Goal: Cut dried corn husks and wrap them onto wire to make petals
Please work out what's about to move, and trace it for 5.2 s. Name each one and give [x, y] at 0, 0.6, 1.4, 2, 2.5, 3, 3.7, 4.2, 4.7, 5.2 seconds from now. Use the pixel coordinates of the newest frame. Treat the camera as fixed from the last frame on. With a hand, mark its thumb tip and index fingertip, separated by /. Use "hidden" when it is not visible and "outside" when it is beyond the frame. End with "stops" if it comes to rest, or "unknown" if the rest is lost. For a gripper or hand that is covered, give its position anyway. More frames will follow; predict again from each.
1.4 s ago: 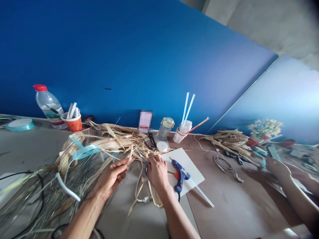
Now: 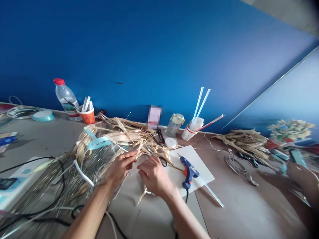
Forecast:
narrow dried corn husk strip: hidden hidden hidden [126, 141] [139, 128] [143, 153] [139, 155] [141, 157] stops
left hand: [138, 158]/[139, 152] [135, 166]/[142, 161] [134, 165]/[138, 169] [137, 162]/[137, 169] [134, 154]/[136, 154] [143, 159]/[143, 160] [142, 159]/[140, 163] [146, 165]/[144, 164] [143, 161]/[140, 167] [145, 162]/[141, 167]
right hand: [140, 171]/[136, 171] [157, 156]/[152, 155] [154, 156]/[149, 153] [127, 145]/[124, 144] [139, 128]/[135, 129] [143, 150]/[143, 154] [143, 164]/[137, 159] [144, 161]/[138, 160] [145, 161]/[138, 158] [146, 163]/[141, 164]

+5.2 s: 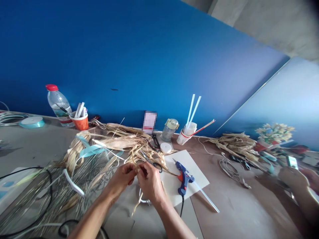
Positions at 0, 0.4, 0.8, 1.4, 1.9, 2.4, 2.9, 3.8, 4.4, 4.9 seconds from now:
narrow dried corn husk strip: [137, 166] [136, 166] [137, 165] [156, 149] [131, 164] [135, 167] [142, 167] [139, 161] stops
left hand: [140, 169]/[136, 175] [139, 170]/[135, 175] [140, 170]/[136, 176] [127, 161]/[124, 165] [132, 164]/[131, 165] [134, 166]/[132, 165] [139, 170]/[138, 168] [133, 163]/[132, 161] [133, 163]/[133, 162] [132, 163]/[131, 157]
right hand: [141, 170]/[136, 172] [140, 168]/[137, 171] [141, 167]/[138, 170] [159, 156]/[156, 158] [138, 173]/[129, 164] [142, 169]/[140, 174] [145, 166]/[148, 178] [145, 166]/[140, 166] [146, 167]/[142, 161] [143, 168]/[138, 162]

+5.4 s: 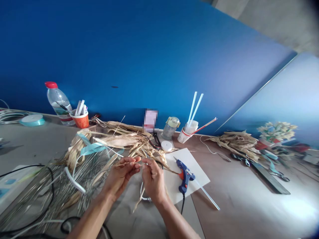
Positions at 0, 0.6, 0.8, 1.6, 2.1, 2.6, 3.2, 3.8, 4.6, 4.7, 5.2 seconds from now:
left hand: [135, 162]/[134, 160] [136, 162]/[134, 158] [135, 162]/[134, 158] [134, 163]/[133, 158] [136, 162]/[135, 159] [140, 165]/[139, 161] [141, 166]/[141, 164] [142, 166]/[140, 174] [141, 167]/[142, 171] [140, 165]/[140, 170] [139, 164]/[140, 165]

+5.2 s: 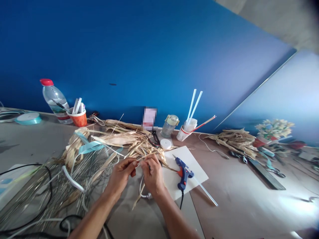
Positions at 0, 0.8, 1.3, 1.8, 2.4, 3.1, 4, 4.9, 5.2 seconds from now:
left hand: [138, 162]/[139, 163] [142, 166]/[144, 166] [140, 166]/[142, 168] [142, 168]/[139, 173] [140, 166]/[137, 171] [141, 167]/[138, 173] [141, 173]/[139, 177] [140, 171]/[136, 177] [142, 175]/[138, 181]
right hand: [144, 161]/[142, 168] [144, 160]/[141, 170] [145, 159]/[140, 171] [140, 166]/[138, 169] [141, 165]/[138, 165] [142, 164]/[140, 167] [142, 162]/[145, 168] [143, 165]/[140, 167] [142, 162]/[144, 167]

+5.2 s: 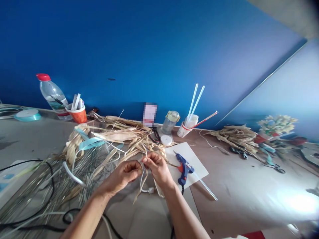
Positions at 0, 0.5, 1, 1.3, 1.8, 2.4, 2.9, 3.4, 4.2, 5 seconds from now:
left hand: [143, 171]/[138, 176] [141, 167]/[143, 172] [137, 164]/[135, 170] [139, 164]/[137, 170] [135, 166]/[133, 170] [135, 169]/[134, 173] [135, 167]/[134, 171] [138, 167]/[135, 172] [139, 160]/[138, 169] [137, 161]/[138, 167]
right hand: [143, 158]/[144, 163] [143, 157]/[146, 164] [140, 161]/[139, 164] [140, 162]/[140, 163] [138, 163]/[138, 162] [141, 159]/[141, 164] [140, 159]/[142, 162] [141, 160]/[142, 162] stops

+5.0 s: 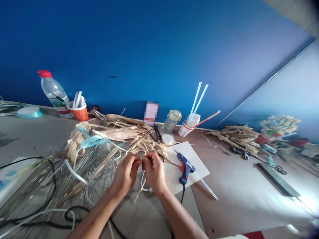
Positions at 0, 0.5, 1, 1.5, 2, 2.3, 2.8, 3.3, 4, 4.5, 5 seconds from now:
thin wire with a husk-wrapped tip: [121, 149] [120, 149] [121, 148] [115, 147] [116, 148] [115, 148] [114, 147] [114, 147] [115, 148] stops
black-handled scissors: hidden hidden hidden [154, 162] [154, 162] [154, 162] [151, 149] [151, 147] [159, 147] [148, 151] [149, 152]
left hand: [139, 160]/[140, 166] [141, 161]/[142, 161] [140, 160]/[141, 163] [132, 153]/[132, 154] [133, 153]/[133, 156] [133, 153]/[133, 155] [130, 151]/[130, 153] [131, 151]/[130, 153] [130, 151]/[129, 153] [134, 153]/[131, 153] [131, 152]/[129, 154]
right hand: [144, 158]/[144, 160] [145, 158]/[143, 159] [144, 158]/[142, 158] [159, 160]/[157, 157] [155, 162]/[154, 158] [159, 161]/[157, 157] [154, 151]/[152, 152] [148, 150]/[148, 146] [160, 142]/[156, 140] [148, 145]/[146, 146] [150, 159]/[141, 143]

